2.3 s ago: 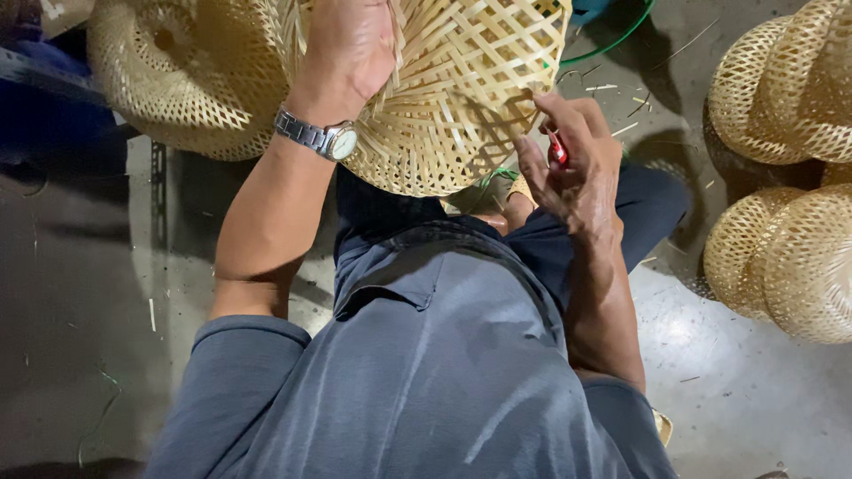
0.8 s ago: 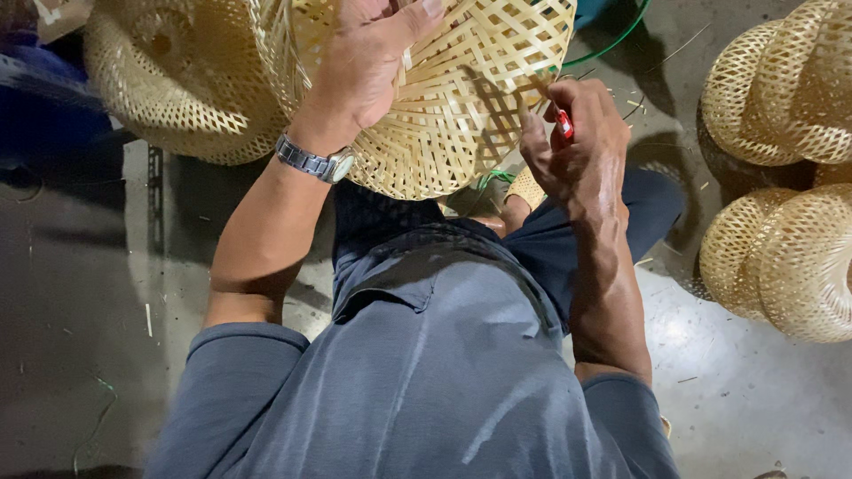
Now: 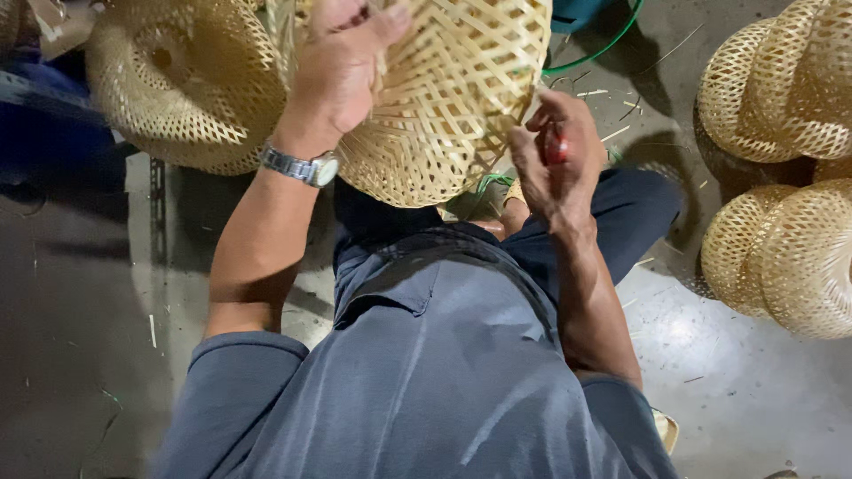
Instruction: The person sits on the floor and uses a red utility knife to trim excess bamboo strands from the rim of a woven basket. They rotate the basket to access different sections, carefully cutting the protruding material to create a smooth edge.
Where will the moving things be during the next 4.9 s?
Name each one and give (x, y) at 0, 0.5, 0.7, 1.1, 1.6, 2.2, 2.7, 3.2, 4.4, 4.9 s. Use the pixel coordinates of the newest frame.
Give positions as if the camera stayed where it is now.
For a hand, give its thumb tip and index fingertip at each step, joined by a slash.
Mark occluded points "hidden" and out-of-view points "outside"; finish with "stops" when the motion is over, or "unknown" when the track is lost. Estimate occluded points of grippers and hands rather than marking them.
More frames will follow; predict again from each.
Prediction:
round woven bamboo basket: (419, 77) (413, 65) (413, 65) (415, 65) (415, 68) (416, 67) (405, 69) (406, 65) stops
knife with red band: (555, 148) (542, 151) (553, 152) (535, 144) (544, 148) (543, 145) (573, 144) (533, 135) (538, 132) (575, 147)
left hand: (396, 21)/outside (367, 3)/outside (370, 8)/outside (383, 23)/(385, 18) (390, 30)/(394, 25) (390, 43)/(399, 25) (393, 61)/(408, 30) (404, 80)/(394, 71) (417, 98)/(382, 102) (370, 49)/(388, 17)
right hand: (516, 122)/(539, 97) (498, 143)/(523, 106) (496, 137)/(531, 97) (478, 140)/(510, 105) (484, 149)/(521, 96) (482, 147)/(509, 108) (536, 112)/(546, 85) (513, 120)/(534, 87) (509, 106)/(527, 83) (535, 122)/(550, 106)

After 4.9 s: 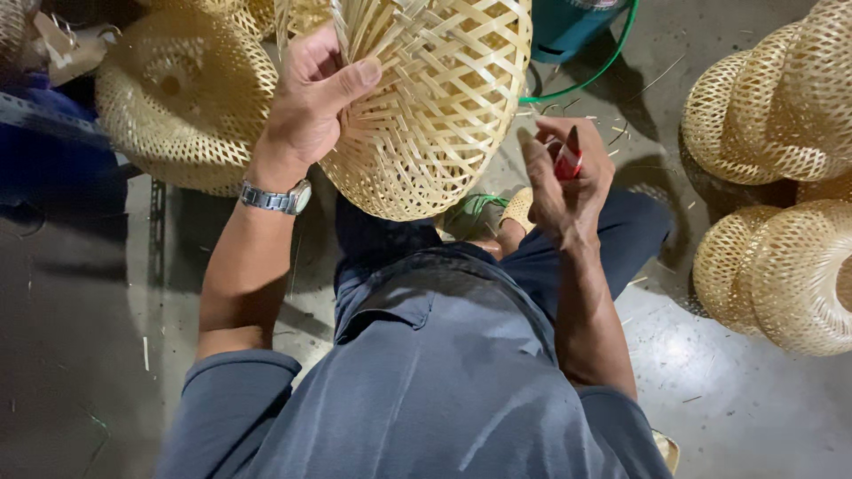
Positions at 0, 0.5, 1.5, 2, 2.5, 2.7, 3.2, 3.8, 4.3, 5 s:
round woven bamboo basket: (406, 82) (405, 72) (396, 64) (394, 60) (390, 70) (391, 73) (390, 74) (392, 81) (393, 50) (394, 9)
knife with red band: (567, 162) (491, 149) (537, 147) (517, 143) (537, 130) (534, 132) (521, 136) (510, 143) (580, 130) (517, 179)
left hand: (371, 74)/(387, 43) (382, 80)/(392, 47) (374, 7)/outside (391, 28)/(393, 20) (409, 41)/(406, 18) (398, 41)/(398, 9) (402, 51)/outside (415, 56)/(359, 59) unknown
right hand: (528, 139)/(542, 124) (461, 147)/(483, 82) (489, 135)/(512, 92) (472, 146)/(500, 106) (514, 123)/(512, 82) (507, 126)/(509, 86) (505, 138)/(498, 90) (502, 149)/(494, 101) (540, 120)/(544, 103) (498, 162)/(493, 164)

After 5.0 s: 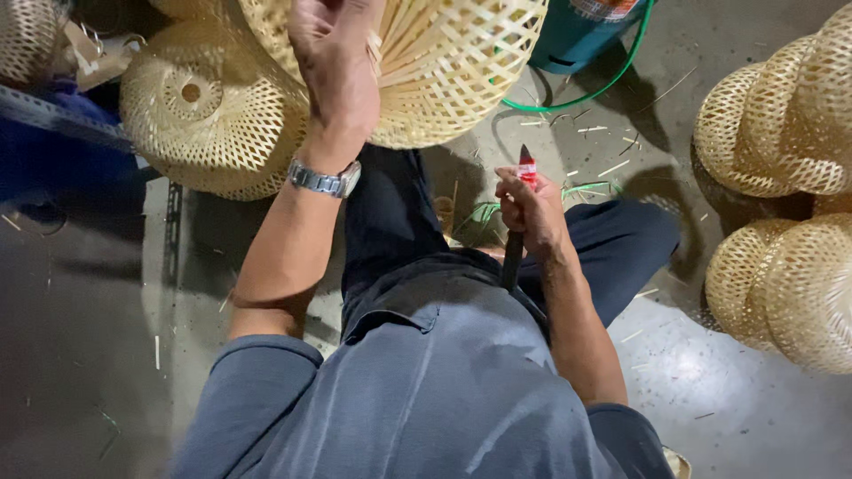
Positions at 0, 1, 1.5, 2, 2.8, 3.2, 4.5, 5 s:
round woven bamboo basket: (406, 33) (412, 74) (408, 81) (412, 65) (389, 70) (389, 65) (390, 58) (383, 41)
knife with red band: (523, 193) (545, 139) (519, 153) (570, 164) (547, 180) (540, 179) (544, 194) (550, 207)
left hand: outside/(342, 14) (396, 13)/(393, 29) (410, 27)/(412, 27) (398, 22)/(397, 29) (362, 2)/(369, 4) (383, 16)/(391, 16) (391, 32)/(387, 24) (413, 43)/outside
right hand: (505, 176)/(500, 178) (523, 128)/(536, 104) (507, 150)/(522, 119) (540, 140)/(546, 127) (536, 146)/(520, 154) (528, 148)/(513, 158) (540, 160)/(519, 165) (526, 183)/(523, 177)

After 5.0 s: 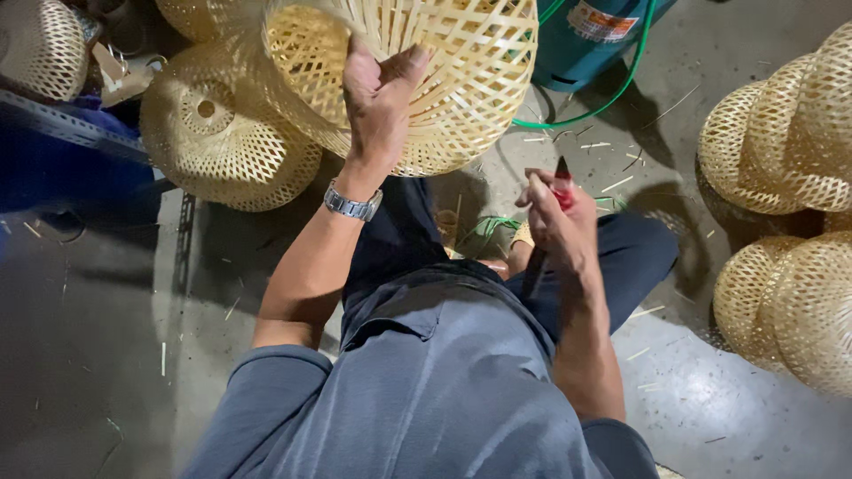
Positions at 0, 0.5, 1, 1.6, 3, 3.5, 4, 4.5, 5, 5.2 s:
round woven bamboo basket: (393, 51) (437, 76) (463, 80) (478, 79) (553, 99) (544, 100) (471, 96) (425, 119) (423, 129) (427, 131)
knife with red band: (555, 213) (651, 399) (640, 319) (529, 224) hidden (740, 179) (634, 176) (558, 163) (549, 163) (545, 171)
left hand: (422, 53)/(399, 1) (405, 53)/(403, 27) (411, 64)/(412, 26) (459, 57)/(462, 58) (335, 89)/(399, 61) (347, 91)/(394, 73) (314, 103)/(344, 77) (272, 132)/(291, 100) (287, 134)/(283, 112) (340, 129)/(312, 109)
right hand: (532, 189)/(528, 183) outside/(584, 379) (625, 306)/(605, 266) (554, 175)/(530, 185) (731, 191)/(711, 187) (710, 146)/(694, 161) (613, 148)/(613, 169) (529, 151)/(536, 157) (512, 152)/(524, 136) (506, 159)/(522, 136)

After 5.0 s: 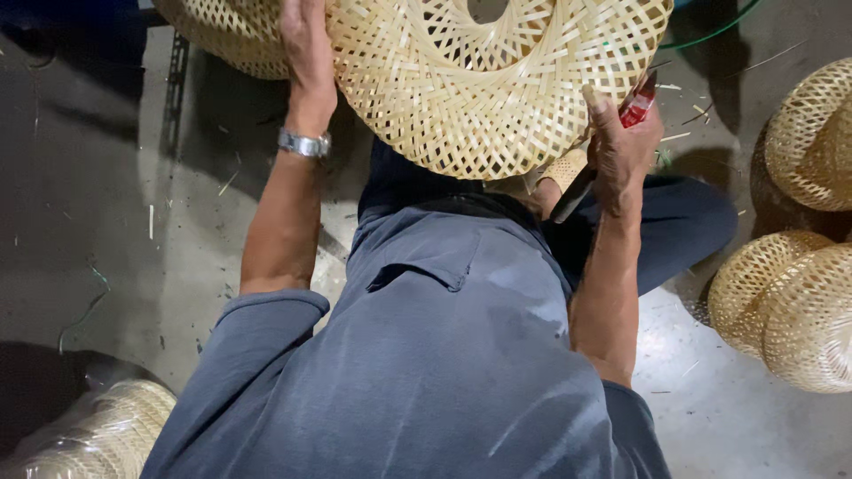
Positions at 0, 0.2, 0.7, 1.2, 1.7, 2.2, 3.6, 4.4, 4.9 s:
round woven bamboo basket: (490, 37) (495, 41) (488, 35) (493, 22) (511, 46) outside outside outside (582, 1)
knife with red band: (628, 120) (623, 128) (615, 148) (679, 157) (699, 134) (690, 179) (631, 190) (629, 189) (698, 173)
left hand: outside (389, 10)/outside (536, 88)/(472, 21) (490, 111)/(440, 30) (474, 125)/(427, 44) (501, 154)/(484, 12) (585, 29)/outside (561, 71)/(530, 1) (529, 129)/(508, 41)
right hand: (592, 95)/(608, 77) (584, 103)/(607, 77) (567, 129)/(611, 85) (630, 134)/(696, 81) (599, 155)/(680, 85) (651, 163)/(665, 108) (650, 157)/(624, 148) (681, 157)/(629, 140) (679, 163)/(719, 103)

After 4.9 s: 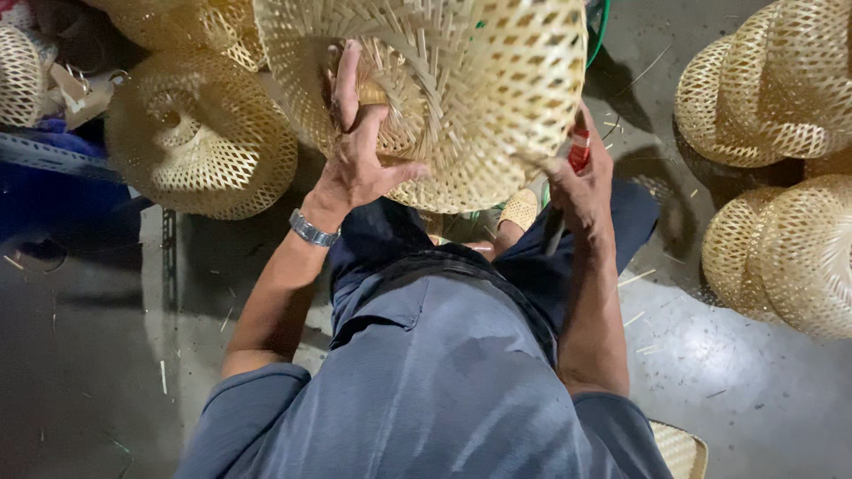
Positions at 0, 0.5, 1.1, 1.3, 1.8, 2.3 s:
round woven bamboo basket: (426, 73) (415, 89) (385, 94) (381, 95) (368, 78) (347, 56)
knife with red band: (575, 160) (522, 196) (534, 191) (518, 193) (506, 193) (537, 163)
left hand: (430, 171)/(389, 116) (418, 135)/(364, 96) (420, 112)/(345, 83) (422, 111)/(350, 88) (425, 126)/(348, 89) (421, 142)/(344, 101)
right hand: (549, 157)/(569, 103) (476, 195)/(519, 135) (495, 177)/(525, 136) (484, 188)/(504, 147) (468, 188)/(489, 142) (493, 151)/(525, 102)

